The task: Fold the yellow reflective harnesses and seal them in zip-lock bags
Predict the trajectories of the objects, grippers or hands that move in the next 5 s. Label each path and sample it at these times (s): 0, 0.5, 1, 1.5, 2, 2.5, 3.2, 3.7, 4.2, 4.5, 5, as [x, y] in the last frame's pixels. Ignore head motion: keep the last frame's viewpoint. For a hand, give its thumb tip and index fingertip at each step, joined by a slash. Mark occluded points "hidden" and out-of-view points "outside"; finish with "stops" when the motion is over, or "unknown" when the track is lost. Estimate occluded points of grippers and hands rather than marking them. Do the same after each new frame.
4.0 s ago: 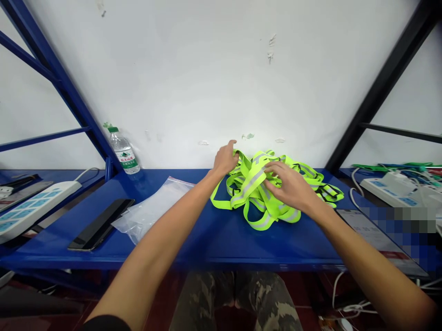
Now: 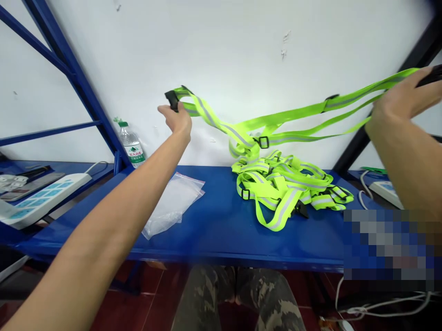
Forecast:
yellow reflective harness: hidden [268, 154] [263, 150] [247, 170] [248, 179] [250, 178] [249, 174] [250, 177] [245, 183] stops

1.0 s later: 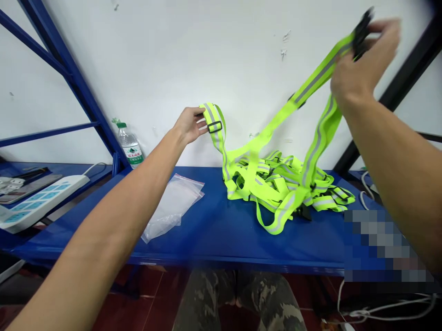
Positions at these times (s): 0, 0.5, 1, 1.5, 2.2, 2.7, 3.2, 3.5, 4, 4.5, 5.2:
yellow reflective harness: [264, 152] [247, 172] [248, 181] [251, 180] [249, 176] [251, 179] [246, 184] stops
left hand: [207, 110]/[206, 109] [216, 114]/[217, 125] [256, 158]/[253, 163] [238, 176]/[246, 163] [224, 140]/[227, 137] [245, 143]/[247, 146] [242, 165]/[242, 165] [241, 168]/[241, 167] [239, 171]/[239, 168] [243, 173]/[242, 170] [237, 167]/[236, 160]
right hand: [347, 61]/[356, 35] [269, 135]/[272, 132] [248, 162]/[251, 156] [257, 159]/[257, 157] [258, 150]/[261, 152] [271, 132]/[269, 141] [253, 169]/[254, 161] [255, 168]/[257, 163] [252, 172]/[255, 169] [250, 172]/[254, 169] [264, 171]/[275, 172]

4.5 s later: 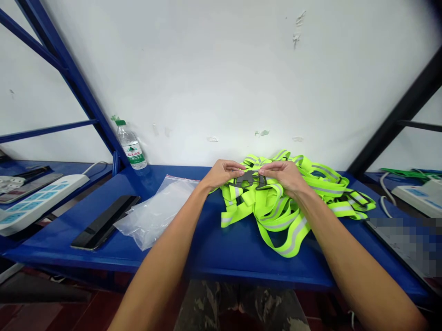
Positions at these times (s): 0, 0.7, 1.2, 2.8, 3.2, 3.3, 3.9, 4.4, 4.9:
yellow reflective harness: [250, 192] [250, 189] [255, 176] [249, 134] [245, 154] [242, 180] [241, 197] stops
left hand: [248, 174]/[247, 171] [241, 168]/[240, 160] [209, 151]/[204, 142] [218, 97]/[208, 98] [212, 166]/[210, 163] [215, 201]/[214, 190] [243, 223]/[223, 202] [244, 224]/[248, 198] [249, 218]/[245, 208]
right hand: [256, 174]/[260, 170] [272, 173]/[284, 174] [315, 147]/[334, 147] [285, 87]/[297, 86] [299, 159]/[274, 146] [296, 187]/[270, 177] [292, 214]/[272, 196] [281, 223]/[262, 202] [303, 212]/[285, 198]

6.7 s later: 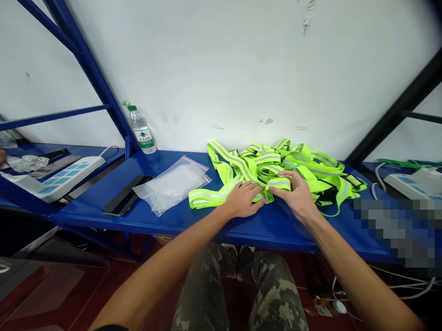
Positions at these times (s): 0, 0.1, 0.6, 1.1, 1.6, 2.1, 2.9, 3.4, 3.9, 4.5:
yellow reflective harness: [240, 180] [239, 179] [234, 178] [234, 181] [234, 182] [231, 179] stops
left hand: [265, 200]/[266, 190] [260, 197]/[263, 187] [262, 193]/[254, 176] [241, 185]/[243, 177] [239, 193]/[244, 190] [232, 204]/[229, 184] [220, 168]/[214, 160] [244, 191]/[247, 177] [247, 205]/[249, 183] [245, 209]/[244, 189]
right hand: [269, 188]/[277, 175] [264, 190]/[269, 173] [259, 195]/[248, 174] [263, 195]/[252, 193] [262, 204]/[254, 203] [246, 204]/[239, 199] [246, 205]/[235, 197] [250, 205]/[243, 206] [251, 205]/[242, 198] [246, 204]/[241, 197]

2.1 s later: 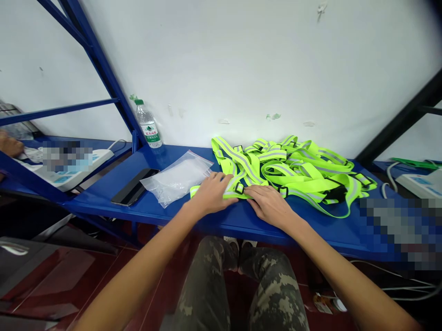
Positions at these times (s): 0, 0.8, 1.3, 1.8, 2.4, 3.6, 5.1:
left hand: [235, 199]/[233, 179] [224, 163]/[219, 155] [248, 187]/[251, 173] [251, 200]/[253, 179] [249, 204]/[248, 184] [249, 205]/[244, 181] [239, 178]/[233, 189]
right hand: [249, 199]/[243, 195] [249, 200]/[238, 192] [254, 200]/[246, 201] [254, 201]/[246, 193] [250, 199]/[245, 193] [252, 200]/[248, 189] [251, 183]/[248, 184]

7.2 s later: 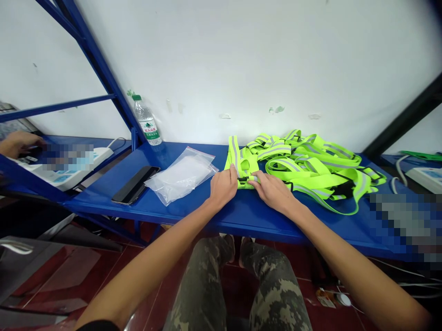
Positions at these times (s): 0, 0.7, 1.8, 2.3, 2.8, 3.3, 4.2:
yellow reflective harness: [242, 170] [243, 172] [247, 172] [246, 175] [244, 175] [244, 180] [246, 175]
left hand: [235, 166]/[238, 180] [239, 166]/[237, 167] [241, 172]/[240, 167] [239, 172]/[239, 173] [236, 165]/[237, 167] [235, 166]/[235, 164] [243, 166]/[242, 167]
right hand: [250, 181]/[250, 177] [249, 173]/[247, 172] [249, 189]/[249, 182] [250, 192]/[249, 181] [252, 180]/[250, 174] stops

